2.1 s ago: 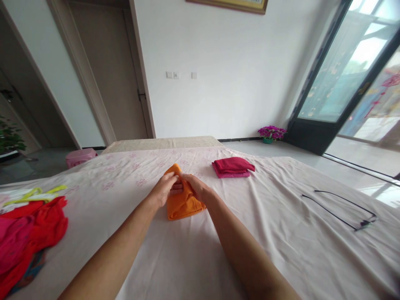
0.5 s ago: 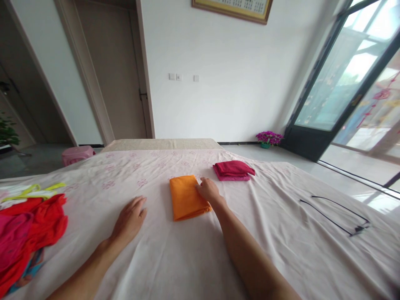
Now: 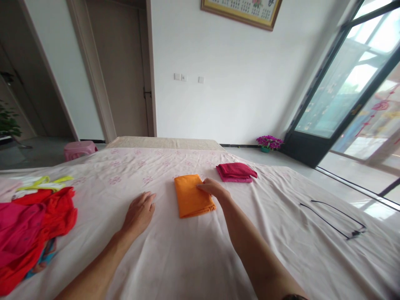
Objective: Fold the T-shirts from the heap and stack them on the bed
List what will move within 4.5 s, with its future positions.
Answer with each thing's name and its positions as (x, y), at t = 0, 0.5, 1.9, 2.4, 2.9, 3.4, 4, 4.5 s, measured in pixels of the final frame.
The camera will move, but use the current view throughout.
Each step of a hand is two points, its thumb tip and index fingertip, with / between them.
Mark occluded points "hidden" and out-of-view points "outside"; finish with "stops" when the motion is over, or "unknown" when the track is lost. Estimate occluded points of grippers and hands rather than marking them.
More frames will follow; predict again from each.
orange T-shirt: (193, 196) (193, 195) (239, 167) (240, 166) (238, 168) stops
pink T-shirt with cartoon print: (19, 227) (19, 227) (19, 227) (19, 227) (19, 227) (19, 227) (19, 227) outside
left hand: (152, 203)/(156, 195) (152, 203)/(156, 195) (153, 202)/(158, 195) (154, 202)/(157, 195) (154, 202)/(158, 195) (154, 203)/(158, 194) (141, 204)/(147, 196) outside
right hand: (198, 188)/(202, 191) (196, 187)/(197, 187) (238, 166)/(241, 164) (233, 163)/(229, 160) (228, 168)/(231, 163) (194, 191)/(195, 182) (188, 197)/(188, 188) (188, 197)/(189, 188)

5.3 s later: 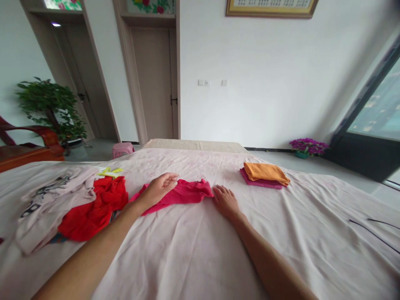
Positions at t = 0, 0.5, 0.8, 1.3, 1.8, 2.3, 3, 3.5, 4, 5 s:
pink T-shirt with cartoon print: (176, 193) (177, 194) (176, 193) (182, 191) (184, 200) (182, 211) (176, 220) (180, 213) (188, 182) (188, 183)
left hand: (175, 183)/(177, 177) (160, 196)/(159, 191) (163, 201)/(163, 192) (152, 192)/(154, 189) (170, 203)/(169, 208) (180, 227)/(168, 230) (147, 209)/(145, 206) (148, 208)/(146, 208) unknown
right hand: (215, 196)/(213, 189) (217, 197)/(214, 183) (215, 197)/(209, 192) (231, 186)/(228, 186) (235, 185)/(232, 182) (232, 195)/(224, 193) (190, 181)/(190, 182) (215, 162)/(214, 165) (233, 149)/(235, 151) (230, 189)/(229, 187)

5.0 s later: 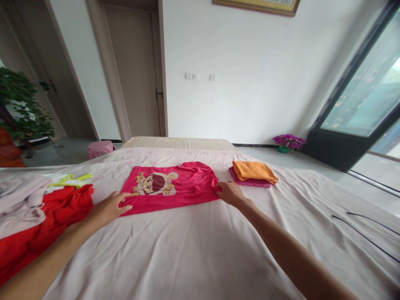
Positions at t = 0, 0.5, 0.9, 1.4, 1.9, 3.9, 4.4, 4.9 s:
pink T-shirt with cartoon print: (172, 187) (172, 198) (170, 204) stops
left hand: (131, 204)/(130, 196) (102, 234)/(102, 232) (136, 198)/(133, 202) (143, 194)/(143, 184) (143, 194)/(144, 184) (85, 252)/(94, 252) (106, 258)/(128, 244) (106, 248)/(120, 246)
right hand: (218, 191)/(217, 189) (240, 210)/(238, 212) (220, 177)/(216, 175) (205, 170)/(208, 164) (212, 168)/(211, 165) (253, 236)/(250, 235) (235, 252)/(227, 249) (213, 246)/(215, 253)

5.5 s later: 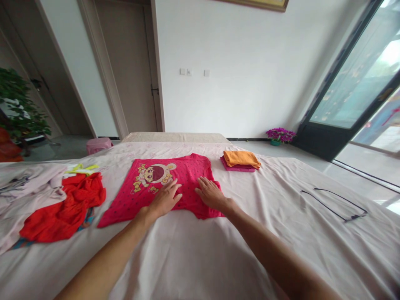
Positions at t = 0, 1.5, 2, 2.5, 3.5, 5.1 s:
left hand: (179, 195)/(180, 186) (138, 191)/(137, 182) (152, 187)/(151, 178) (146, 192)/(145, 181) stops
right hand: (197, 190)/(198, 181) (204, 192)/(205, 181) (204, 192)/(205, 181) (217, 185)/(216, 180) (215, 199)/(216, 198) (209, 188)/(207, 182)

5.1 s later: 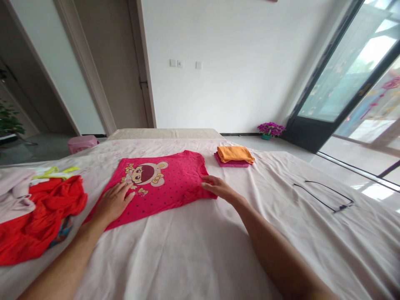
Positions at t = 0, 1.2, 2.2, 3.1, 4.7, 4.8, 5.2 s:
pink T-shirt with cartoon print: (164, 184) (164, 184) (162, 177) (164, 175) stops
left hand: (132, 193)/(133, 185) (131, 192)/(132, 184) (108, 194)/(109, 194) unknown
right hand: (203, 187)/(201, 180) (206, 183)/(209, 188) (210, 162)/(211, 167) (211, 171)/(214, 168) (223, 178)/(216, 172) (226, 180)/(219, 176) (208, 172)/(203, 167)

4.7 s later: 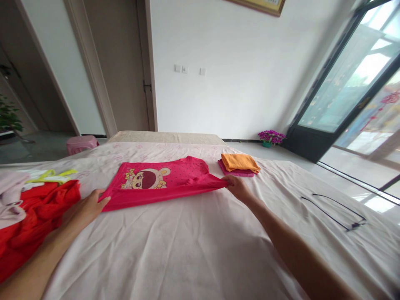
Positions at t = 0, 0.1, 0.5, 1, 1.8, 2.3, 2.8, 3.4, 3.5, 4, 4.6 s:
left hand: (109, 194)/(103, 193) (109, 195)/(104, 193) (127, 196)/(127, 182) (130, 204)/(129, 189) (130, 204)/(129, 189) (128, 203)/(128, 188) (128, 201)/(128, 187) (125, 193)/(124, 193) (125, 192)/(123, 193) (121, 190)/(122, 189) (133, 195)/(139, 189)
right hand: (229, 188)/(221, 182) (232, 190)/(224, 186) (214, 181)/(208, 176) (206, 181)/(205, 180) (195, 178)/(195, 179) (195, 178)/(195, 176) (196, 178)/(195, 177) (196, 179)/(195, 181) stops

